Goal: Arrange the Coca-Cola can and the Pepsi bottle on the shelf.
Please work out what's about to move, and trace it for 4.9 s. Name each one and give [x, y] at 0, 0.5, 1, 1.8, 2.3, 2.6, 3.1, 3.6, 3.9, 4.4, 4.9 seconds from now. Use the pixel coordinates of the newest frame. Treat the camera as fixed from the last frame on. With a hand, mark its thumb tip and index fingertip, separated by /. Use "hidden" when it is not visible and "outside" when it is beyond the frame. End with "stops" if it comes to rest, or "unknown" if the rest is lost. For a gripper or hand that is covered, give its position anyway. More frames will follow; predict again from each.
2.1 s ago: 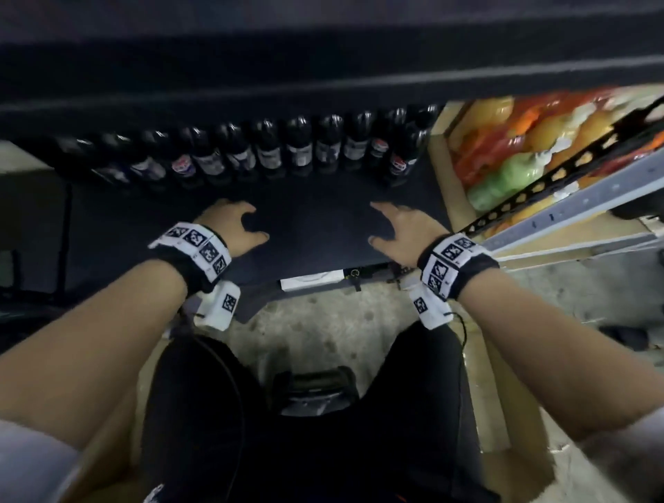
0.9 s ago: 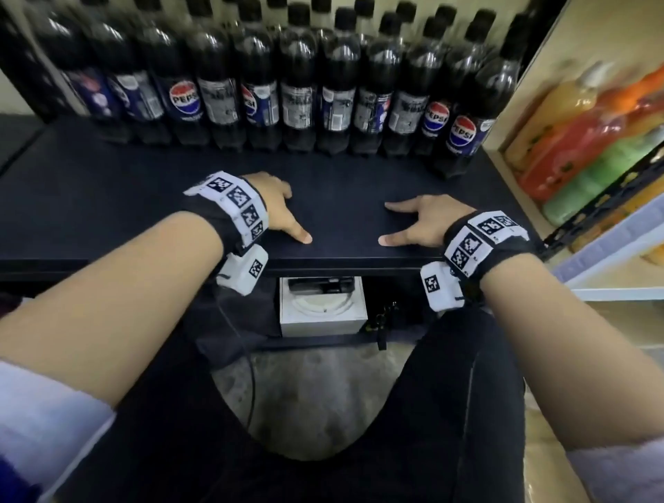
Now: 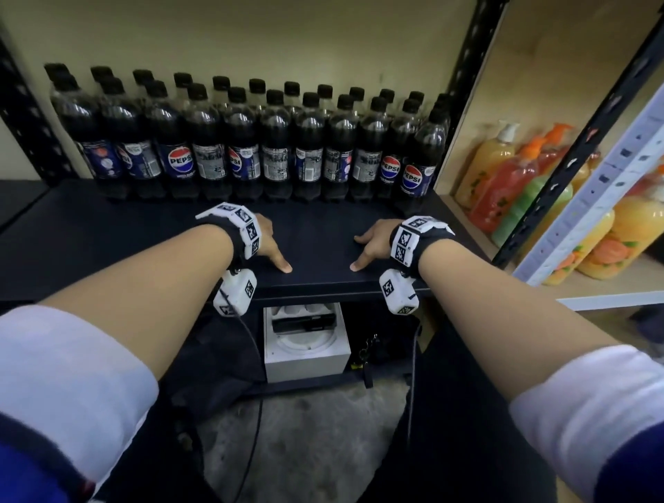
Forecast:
Pepsi bottle: [421, 166] [421, 166] [424, 160] [429, 165] [433, 170] [448, 172] [470, 176] [472, 202] [474, 208] stops
Pepsi bottle: [395, 156] [395, 156] [395, 156] [406, 152] [405, 156] [404, 159] [423, 174] [435, 203] [436, 202] stops
left hand: [293, 268]/[264, 241] [311, 230]/[296, 216] [407, 115]/[408, 97] [423, 142]/[408, 110] [420, 154]/[414, 126] [421, 152]/[415, 128] [437, 157]/[442, 134] [448, 182]/[448, 158] [460, 193]/[453, 162] [461, 192]/[461, 165] [459, 195]/[462, 163]
right hand: [350, 266]/[357, 236] [396, 161]/[403, 143] [432, 135]/[455, 118] [425, 160]/[449, 138] [429, 161]/[451, 134] [446, 159]/[467, 134] [470, 159]/[490, 138] [472, 181]/[487, 158] [476, 187]/[488, 161] [478, 183]/[495, 166] [474, 187]/[493, 165]

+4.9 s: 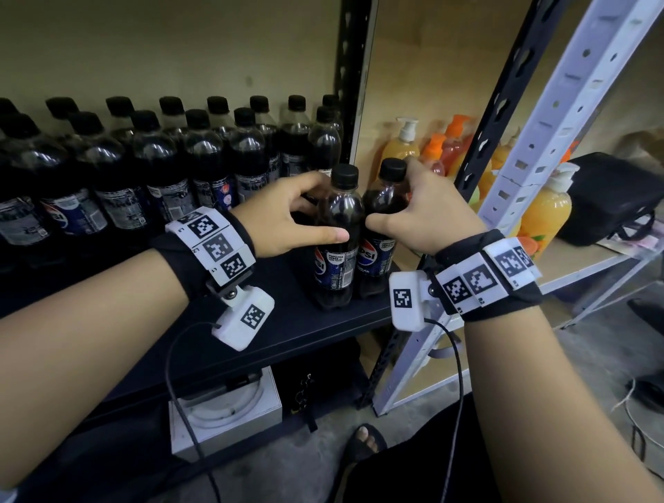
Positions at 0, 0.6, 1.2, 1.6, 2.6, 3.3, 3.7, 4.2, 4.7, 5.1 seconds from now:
Pepsi bottle: [380, 230] [382, 244] stops
Pepsi bottle: [337, 239] [338, 253] stops
Pepsi bottle: [324, 145] [324, 145] [324, 145] [324, 145] [319, 151] [344, 165] [343, 168] [343, 171] [343, 171] [341, 176]
Pepsi bottle: [252, 166] [252, 166] [252, 166] [252, 166] [261, 173] [306, 185] stops
left hand: [347, 235]/[349, 189] [218, 117]/[209, 64] [227, 15]/outside [252, 69]/[241, 41] [268, 138]/[263, 127] [315, 149]/[309, 140] unknown
right hand: [367, 217]/[386, 184] [350, 94]/[364, 39] [341, 62]/[334, 34] [327, 95]/[317, 72] [318, 134]/[332, 126] [348, 141]/[341, 134] unknown

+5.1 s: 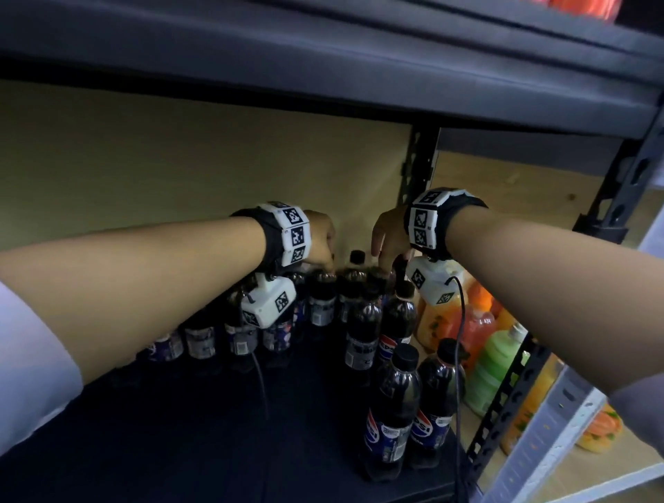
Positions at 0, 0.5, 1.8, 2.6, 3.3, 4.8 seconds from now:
Pepsi bottle: [277, 332] [277, 332] [293, 366] [311, 425] [307, 431] [301, 441]
Pepsi bottle: [241, 334] [241, 334] [218, 375] [244, 438] [246, 436] [250, 439]
left hand: [334, 272]/[325, 259] [238, 276]/[235, 258] [236, 335]/[224, 314] [266, 394]/[249, 376] [255, 445]/[253, 401] [252, 449]/[264, 402]
right hand: [379, 273]/[381, 257] [284, 274]/[291, 255] [285, 329]/[291, 314] [305, 382]/[307, 366] [300, 444]/[292, 384] [298, 452]/[289, 391]

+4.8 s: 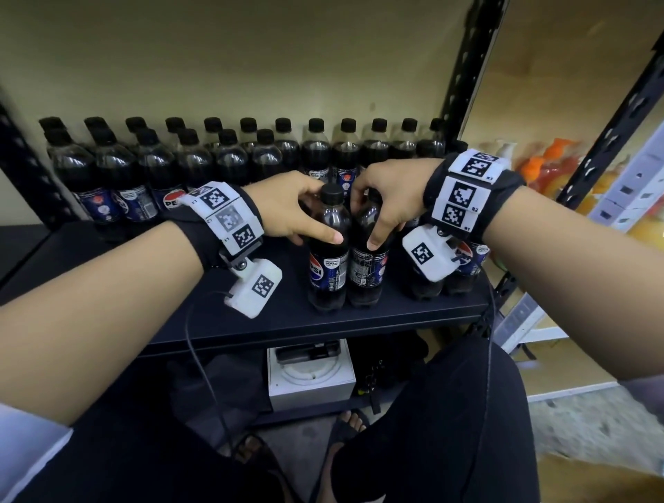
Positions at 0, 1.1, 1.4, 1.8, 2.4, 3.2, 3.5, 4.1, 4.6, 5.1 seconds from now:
Pepsi bottle: [367, 254] [367, 228] stops
Pepsi bottle: [267, 159] [267, 159] [258, 170] [264, 173] [324, 152] [356, 178] [358, 184] [353, 192] [352, 197] [351, 176]
Pepsi bottle: [232, 161] [232, 161] [224, 169] [230, 173] [269, 148] [321, 178] [324, 180] [320, 187] [320, 191] [313, 171]
left hand: [339, 240]/[343, 216] [217, 138]/[214, 113] [232, 143]/[229, 125] [236, 156]/[226, 140] [276, 118]/[265, 106] [330, 155]/[319, 143] [330, 160]/[322, 149] [330, 185]/[323, 161] [329, 187]/[322, 161] [295, 134]/[286, 108]
right hand: [371, 248]/[360, 214] [271, 129]/[270, 113] [262, 146]/[256, 131] [267, 157]/[266, 145] [326, 124]/[320, 113] [358, 150]/[354, 138] [361, 160]/[356, 149] [357, 175]/[349, 160] [355, 188]/[351, 174] [344, 151]/[336, 115]

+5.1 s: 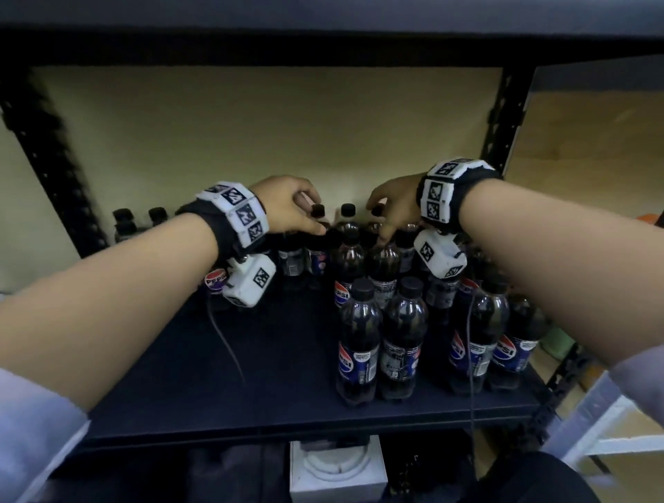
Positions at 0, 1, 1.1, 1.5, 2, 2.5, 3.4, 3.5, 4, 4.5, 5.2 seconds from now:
Pepsi bottle: [239, 270] [239, 270] [239, 270] [239, 270] [232, 264] [235, 270] [247, 293] [251, 299] [272, 335] [283, 351] [280, 348]
Pepsi bottle: [216, 279] [216, 279] [216, 279] [216, 279] [200, 270] [201, 276] [193, 301] [185, 307] [212, 339] [233, 354] [238, 348]
left hand: [328, 230]/[320, 204] [191, 315]/[177, 277] [181, 315]/[164, 278] [150, 292]/[142, 259] [196, 244]/[192, 206] [196, 251]/[195, 230] [189, 278]/[187, 264] [183, 278]/[182, 262] [209, 309]/[209, 294] [231, 324]/[232, 313] [240, 323]/[242, 302]
right hand: [374, 241]/[366, 205] [249, 325]/[264, 276] [232, 322]/[248, 274] [208, 278]/[223, 247] [216, 243]/[224, 212] [223, 247]/[231, 228] [237, 271]/[241, 255] [239, 277]/[245, 258] [260, 308]/[263, 293] [271, 318]/[275, 300] [263, 323]/[277, 289]

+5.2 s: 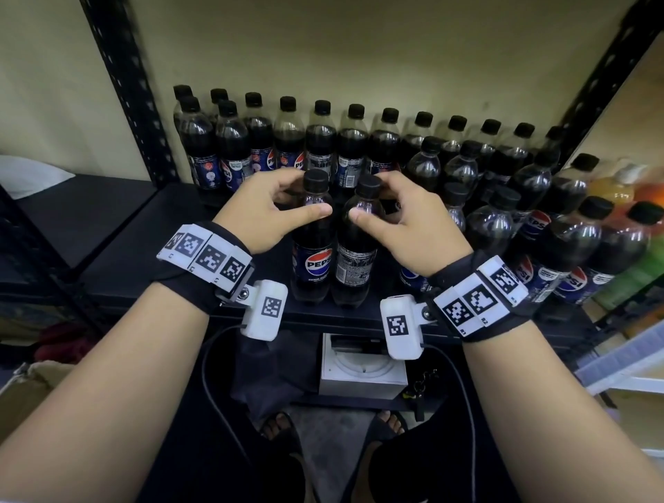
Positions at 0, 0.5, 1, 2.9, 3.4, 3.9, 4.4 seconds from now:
Pepsi bottle: [233, 150] [233, 150] [233, 150] hidden hidden [272, 135] [340, 151]
Pepsi bottle: [200, 150] [200, 150] [200, 150] [203, 162] [198, 166] [214, 140] [298, 156]
left hand: [328, 209]/[328, 190] [328, 206]/[327, 187] [331, 206]/[327, 187] [192, 126]/[194, 117] [201, 140]/[191, 121] [219, 106]/[210, 85] [306, 121]/[299, 103]
right hand: [352, 212]/[365, 183] [347, 225]/[369, 177] [347, 223]/[372, 173] unknown

